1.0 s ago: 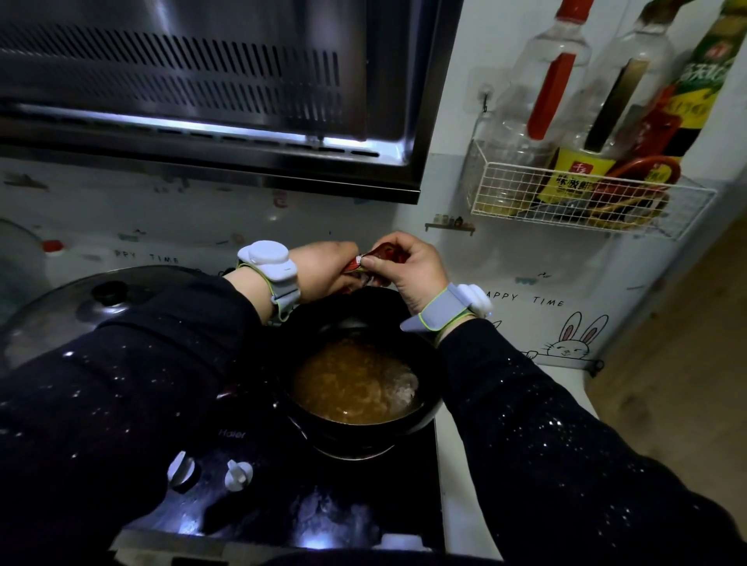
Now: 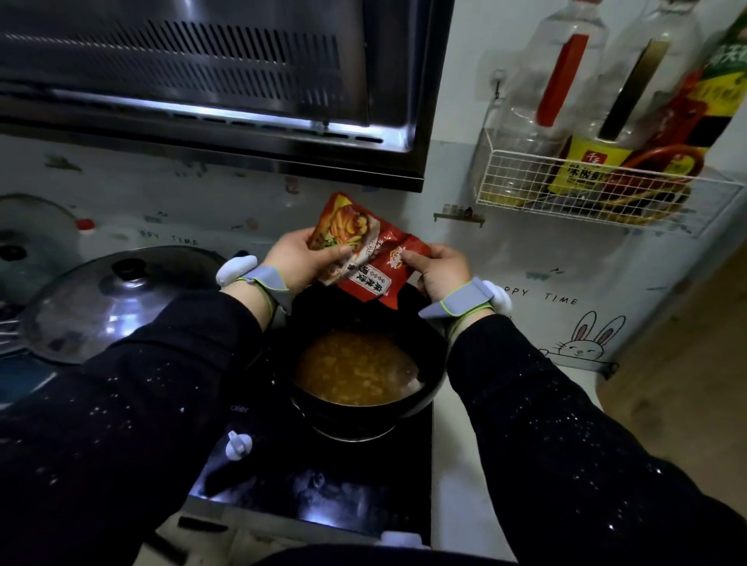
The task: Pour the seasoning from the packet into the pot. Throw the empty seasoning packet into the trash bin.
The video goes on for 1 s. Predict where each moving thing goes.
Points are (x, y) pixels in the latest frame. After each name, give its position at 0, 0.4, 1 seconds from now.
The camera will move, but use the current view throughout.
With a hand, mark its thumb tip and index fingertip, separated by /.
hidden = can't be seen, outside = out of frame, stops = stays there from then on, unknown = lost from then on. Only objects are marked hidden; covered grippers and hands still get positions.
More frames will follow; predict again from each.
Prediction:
red seasoning packet: (366, 251) (374, 268) (373, 296)
left hand: (352, 250)/(346, 248) (350, 253)/(344, 264) (343, 308)/(346, 306)
right hand: (401, 253)/(408, 254) (409, 267)/(422, 273) (422, 304)/(435, 307)

